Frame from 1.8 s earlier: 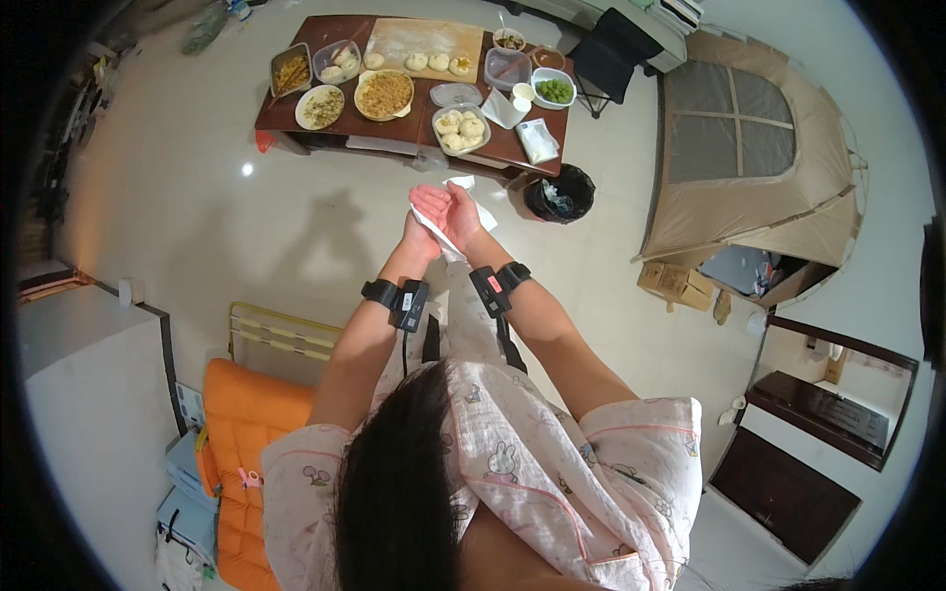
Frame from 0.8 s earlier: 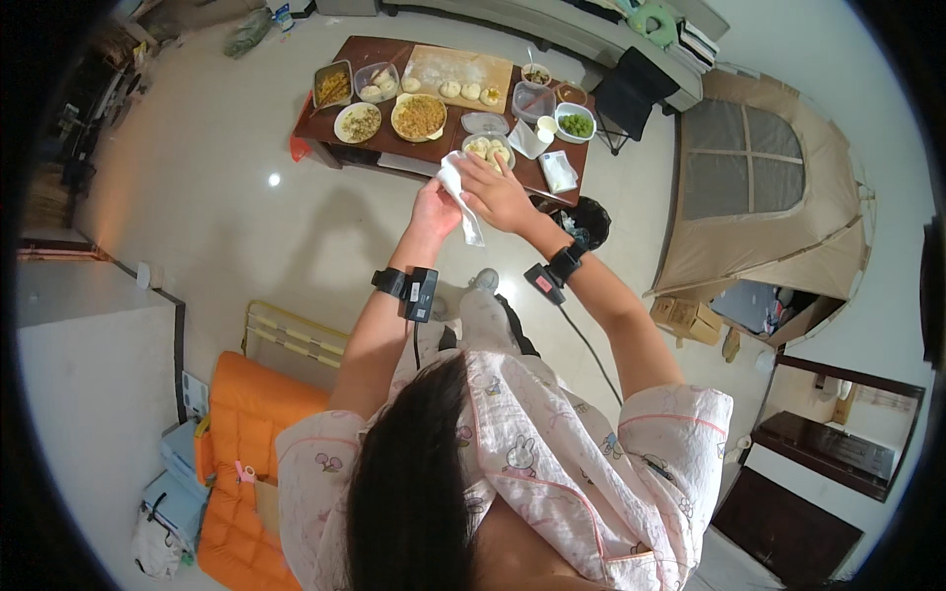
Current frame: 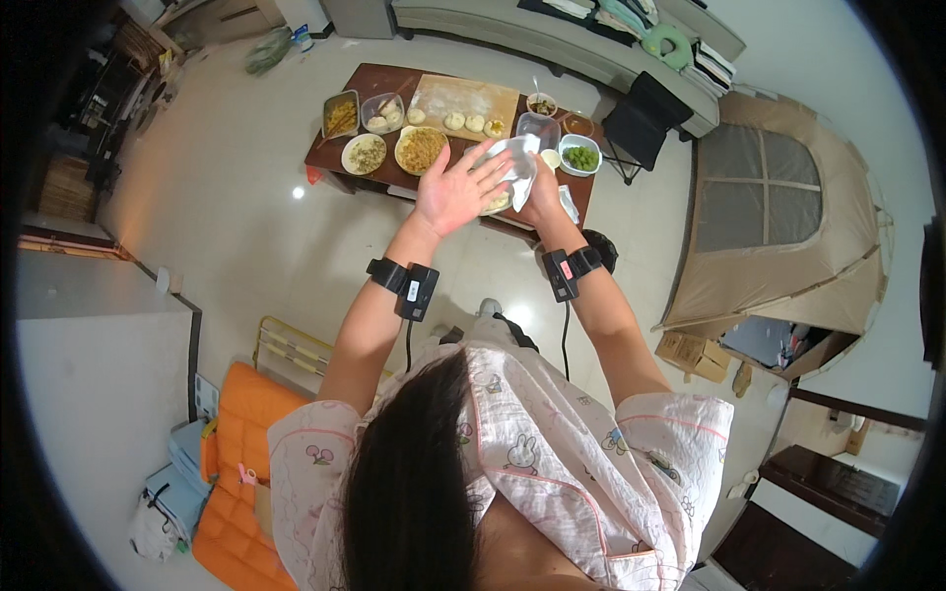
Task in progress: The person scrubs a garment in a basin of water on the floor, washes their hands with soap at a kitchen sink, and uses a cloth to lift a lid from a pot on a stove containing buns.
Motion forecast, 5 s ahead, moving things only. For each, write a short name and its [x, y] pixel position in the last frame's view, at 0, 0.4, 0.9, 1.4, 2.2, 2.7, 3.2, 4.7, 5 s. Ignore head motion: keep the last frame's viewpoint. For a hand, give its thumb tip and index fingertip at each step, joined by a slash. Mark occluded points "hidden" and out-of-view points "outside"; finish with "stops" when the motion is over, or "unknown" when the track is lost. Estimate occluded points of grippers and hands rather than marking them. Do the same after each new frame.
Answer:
white paper tissue: [520, 165] [464, 158] [299, 154] [229, 127] [181, 106] [178, 71] [184, 35] [173, 24] [167, 26]
left hand: [448, 144]/[498, 145] [406, 135]/[455, 117] [281, 150]/[303, 131] [191, 138]/[206, 120] [186, 102]/[183, 100] [189, 64]/[191, 66] [188, 32]/[196, 30] [176, 26]/[178, 25] [170, 26]/[171, 26]
right hand: [532, 152]/[513, 148] [456, 144]/[434, 143] [309, 138]/[293, 146] [231, 121]/[221, 130] [186, 94]/[188, 104] [181, 61]/[182, 70] [190, 32]/[194, 37] [176, 25]/[174, 24] [172, 22]/[172, 23]

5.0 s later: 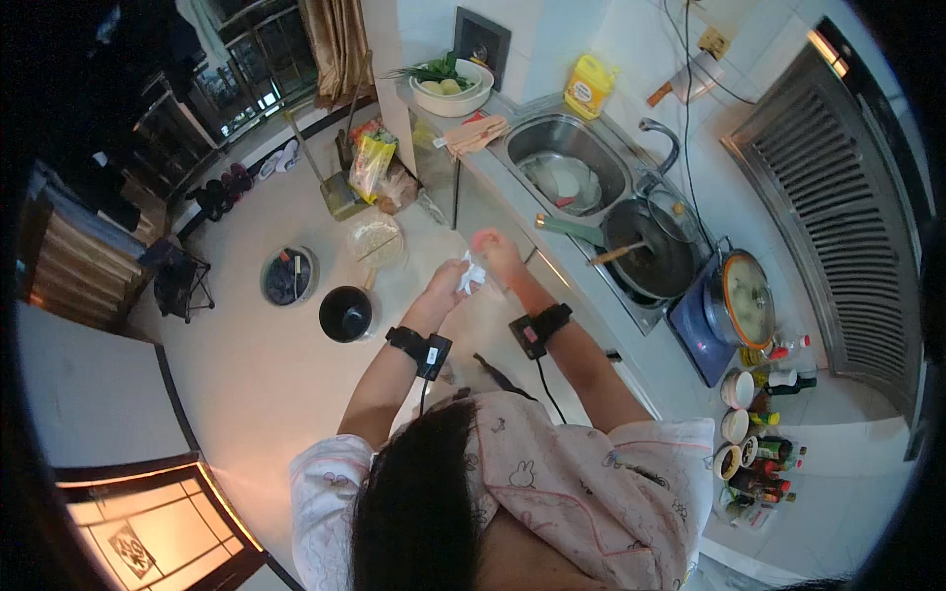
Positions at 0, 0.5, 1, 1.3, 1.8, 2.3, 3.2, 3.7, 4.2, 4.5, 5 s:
white paper tissue: [471, 275] [429, 173] [449, 140] [461, 131] [486, 134] stops
peach cloth: [475, 134] [475, 134] [470, 118] [464, 97] [486, 56] [516, 77] [686, 331] [750, 349] [781, 335] [781, 321] [768, 311]
left hand: [470, 260]/[475, 264] [425, 172]/[430, 178] [444, 136]/[449, 143] [466, 124]/[469, 130] [495, 138]/[503, 135] [520, 140]/[536, 137] [667, 360]/[678, 358] [695, 373]/[715, 356] [738, 347]/[735, 338] [750, 330]/[740, 320] [737, 316]/[737, 305]
right hand: [485, 243]/[479, 239] [501, 151]/[499, 158] [499, 143]/[506, 150] [500, 132]/[510, 135] [532, 115]/[534, 119] [573, 158]/[574, 160] [662, 369]/[675, 367] [740, 372]/[747, 373] [776, 333]/[777, 343] [775, 304]/[781, 316] [747, 296]/[761, 292]

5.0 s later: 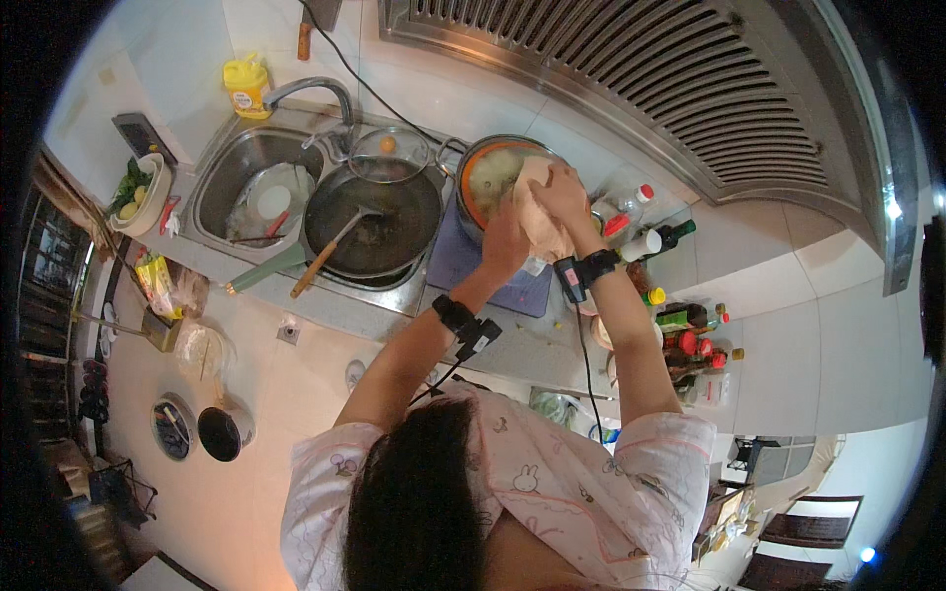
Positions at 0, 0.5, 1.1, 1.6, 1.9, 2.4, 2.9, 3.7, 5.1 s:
peach cloth: [541, 211] [533, 217] [538, 209] [561, 207] [566, 218] [583, 278] [619, 331] [639, 345] [363, 275]
glass pot lid with orange rim: [511, 180] [519, 184] [524, 172] [550, 167] [559, 178] [592, 240] [633, 301] [660, 319] [371, 217]
left hand: [523, 224]/[517, 209] [503, 240]/[504, 240] [476, 255]/[479, 259] [482, 261]/[481, 266] [475, 290]/[474, 293] [473, 327]/[472, 328] [488, 349]/[494, 326] [505, 336]/[517, 298] [322, 345]/[322, 343]
right hand: [535, 184]/[556, 166] [526, 185]/[553, 158] [536, 172]/[561, 152] [566, 164]/[602, 151] [575, 177]/[611, 165] [607, 246]/[643, 245] [647, 310]/[668, 309] [669, 328]/[680, 326] [368, 226]/[393, 217]

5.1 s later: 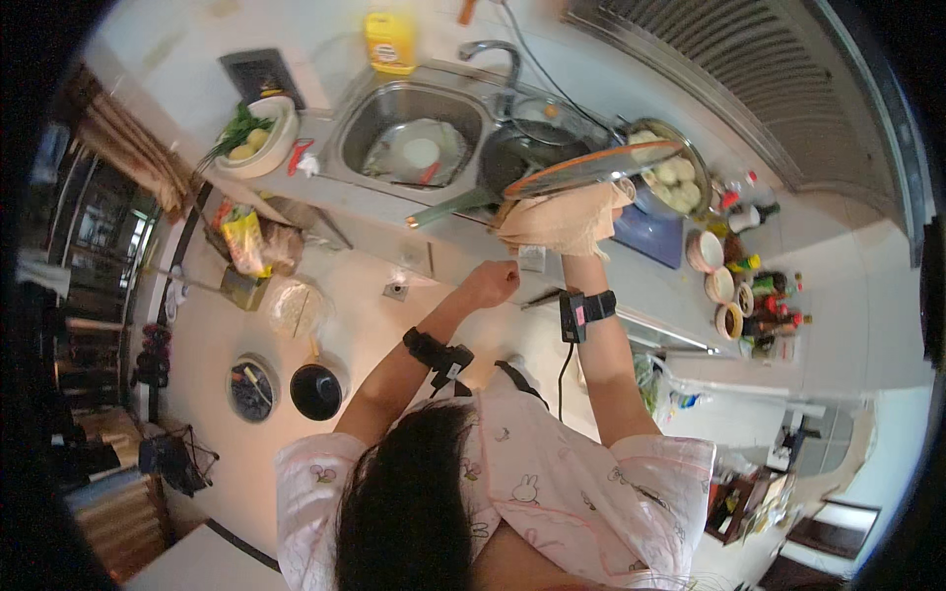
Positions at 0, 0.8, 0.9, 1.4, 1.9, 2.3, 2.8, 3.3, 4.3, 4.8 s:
peach cloth: [562, 219] [372, 135] [352, 134] [277, 142] [260, 140] [261, 139] [270, 137] [275, 139] stops
glass pot lid with orange rim: [594, 168] [359, 99] [338, 107] [277, 136] [265, 134] [268, 133] [273, 137] [272, 141] [276, 143] [286, 147]
left hand: [517, 280]/[512, 280] [391, 177]/[375, 162] [371, 169]/[364, 163] [296, 163]/[294, 159] [279, 159]/[280, 160] [287, 159]/[286, 160] [304, 154]/[307, 154] [315, 159]/[316, 158] [317, 162]/[320, 163] [323, 164]/[330, 157]
right hand: [578, 176]/[587, 173] [373, 99]/[396, 81] [349, 108]/[366, 89] [274, 128]/[288, 106] [262, 130]/[275, 107] [264, 135]/[271, 109] [274, 135]/[277, 111] [276, 141]/[271, 118] [281, 146]/[275, 124] [295, 148]/[285, 128]

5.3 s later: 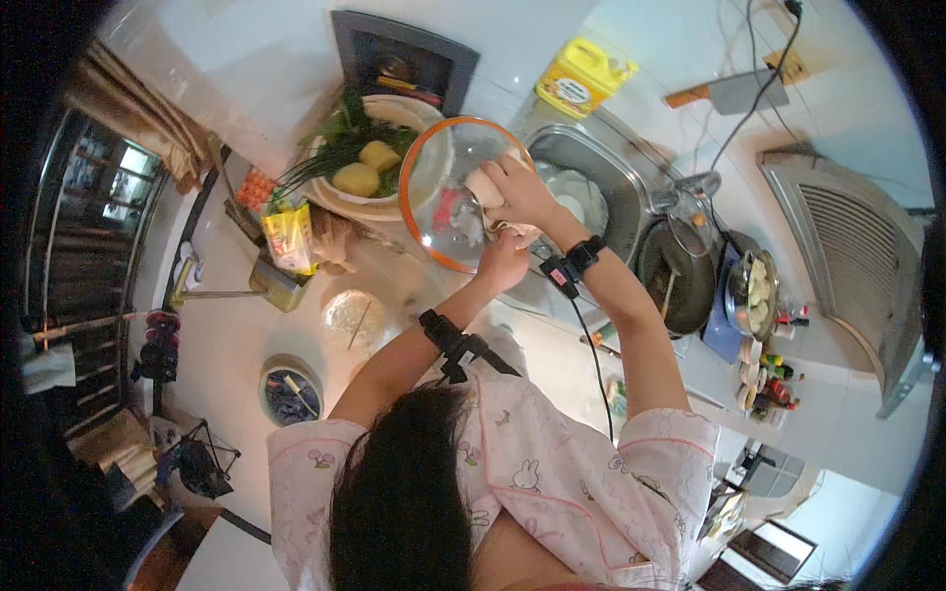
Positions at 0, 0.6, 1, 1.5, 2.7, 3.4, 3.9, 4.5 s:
peach cloth: [494, 202] [580, 224] [575, 215] [575, 222] [582, 219] [598, 229] stops
glass pot lid with orange rim: [467, 195] [569, 211] [569, 209] [573, 207] [575, 212] [575, 212] [575, 212] hidden
left hand: [524, 250]/[519, 238] [584, 250]/[573, 244] [570, 243]/[567, 243] [556, 243]/[553, 245] [547, 236]/[542, 237] [643, 307]/[633, 312] [665, 411]/[656, 411] [657, 509]/[656, 506]
right hand: [492, 207]/[486, 169] [566, 207]/[575, 189] [566, 204]/[577, 193] [567, 205]/[586, 190] [589, 230]/[592, 229] [648, 321]/[636, 326] [669, 430]/[658, 435] [648, 528]/[640, 529]

